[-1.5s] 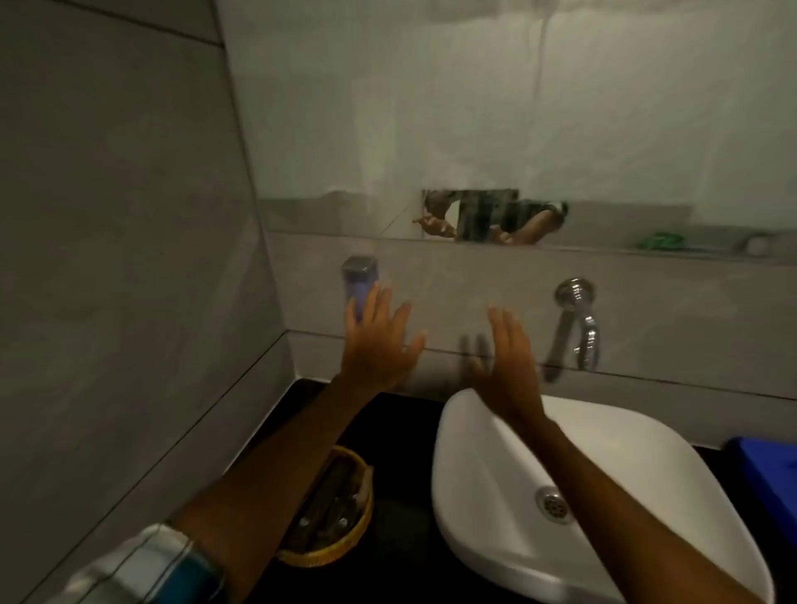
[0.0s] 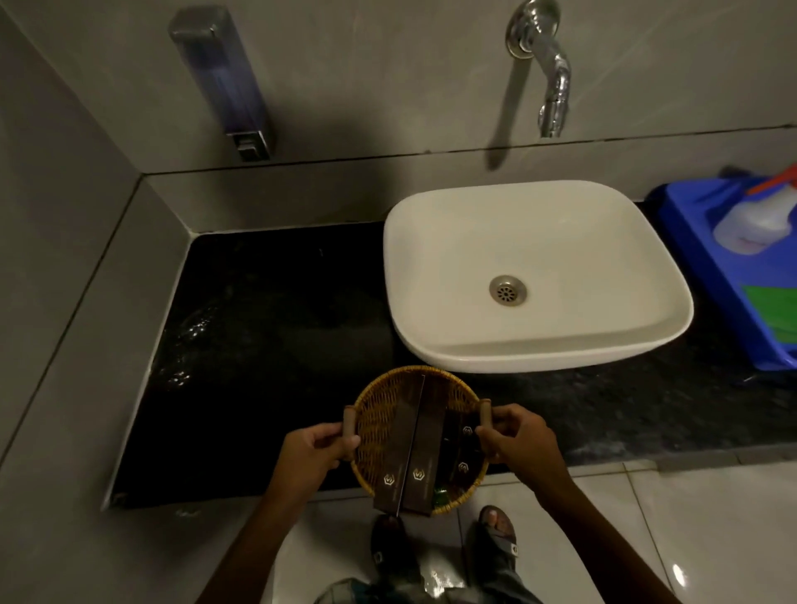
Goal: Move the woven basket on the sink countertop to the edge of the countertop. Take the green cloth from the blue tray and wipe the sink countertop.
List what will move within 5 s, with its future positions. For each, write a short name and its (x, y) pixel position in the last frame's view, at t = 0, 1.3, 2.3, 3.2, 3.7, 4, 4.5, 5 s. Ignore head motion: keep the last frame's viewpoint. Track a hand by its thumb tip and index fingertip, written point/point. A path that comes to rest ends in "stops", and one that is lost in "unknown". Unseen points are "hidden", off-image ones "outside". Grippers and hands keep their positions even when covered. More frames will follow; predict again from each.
round woven basket: (417, 441) hidden (444, 427) stops
green cloth: (777, 311) outside outside (290, 361) (335, 277) (257, 279) (252, 344) (248, 285)
left hand: (356, 441)/(355, 428) (784, 282)/(773, 279) (776, 200)/(755, 166) (246, 414)/(232, 387) (244, 430)/(233, 393) (245, 432)/(232, 394) (239, 431)/(211, 399) (240, 430)/(212, 394)
right hand: (478, 430)/(483, 418) outside outside (284, 338)/(313, 305) (325, 276)/(339, 258) (250, 294)/(247, 270) (261, 357)/(251, 336) (248, 298)/(240, 279)

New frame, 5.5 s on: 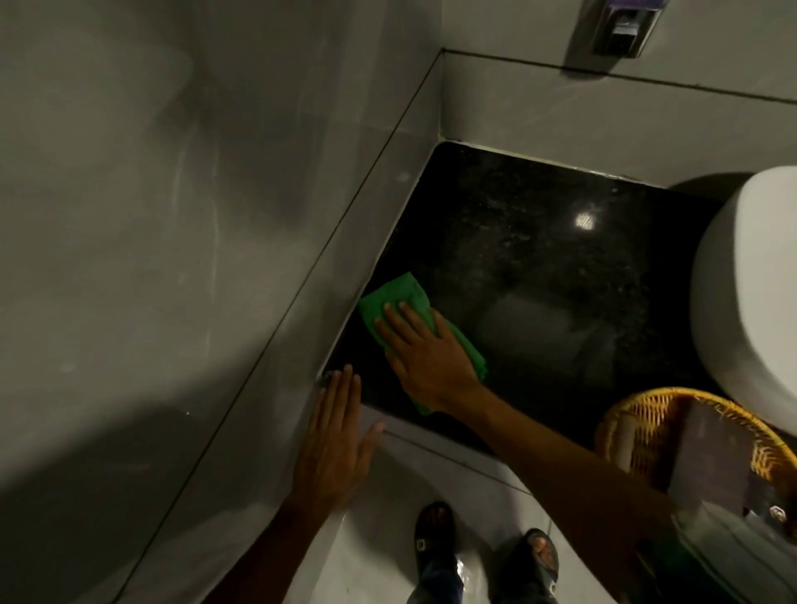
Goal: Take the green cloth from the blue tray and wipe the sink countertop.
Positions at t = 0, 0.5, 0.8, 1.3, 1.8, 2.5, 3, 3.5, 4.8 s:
green cloth: (418, 339) (440, 325) (449, 407) (599, 310) (517, 229) (483, 311) (590, 207) (489, 373) (559, 218)
left hand: (380, 422)/(351, 378) (360, 430)/(338, 386) (372, 429)/(350, 387) (445, 349)/(428, 302) (440, 349)/(418, 300) (438, 344)/(406, 298) (456, 338)/(424, 286) (438, 315)/(419, 297) (542, 252)/(533, 221)
right hand: (393, 356)/(383, 323) (409, 342)/(405, 309) (428, 426)/(425, 385) (574, 291)/(611, 283) (493, 228)/(494, 200) (468, 311)/(469, 282) (552, 200)/(556, 177) (470, 388)/(469, 338) (594, 262)/(597, 226)

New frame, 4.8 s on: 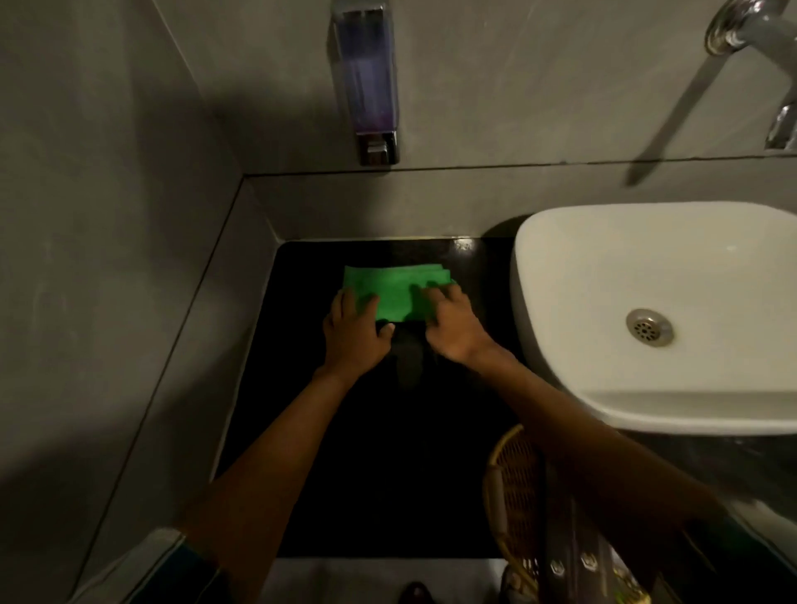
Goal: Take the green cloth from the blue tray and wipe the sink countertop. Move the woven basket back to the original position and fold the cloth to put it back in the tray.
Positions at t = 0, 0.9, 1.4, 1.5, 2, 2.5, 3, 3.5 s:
round woven basket: (567, 529) (561, 516) (367, 464) (357, 460) (362, 433) (362, 433) (362, 433) hidden
green cloth: (397, 293) (400, 296) (400, 296) (400, 296) (400, 296) (393, 294) (706, 268) outside
left hand: (389, 330)/(375, 302) (477, 486)/(473, 483) (287, 426)/(295, 444) (281, 424)/(291, 441) (332, 331)/(317, 319) (369, 293)/(357, 292) (657, 261)/(628, 214) outside
right hand: (431, 329)/(425, 294) (630, 506)/(631, 501) (432, 455)/(435, 449) (421, 449)/(424, 441) (439, 320)/(455, 313) (424, 288)/(440, 293) (773, 260)/outside outside

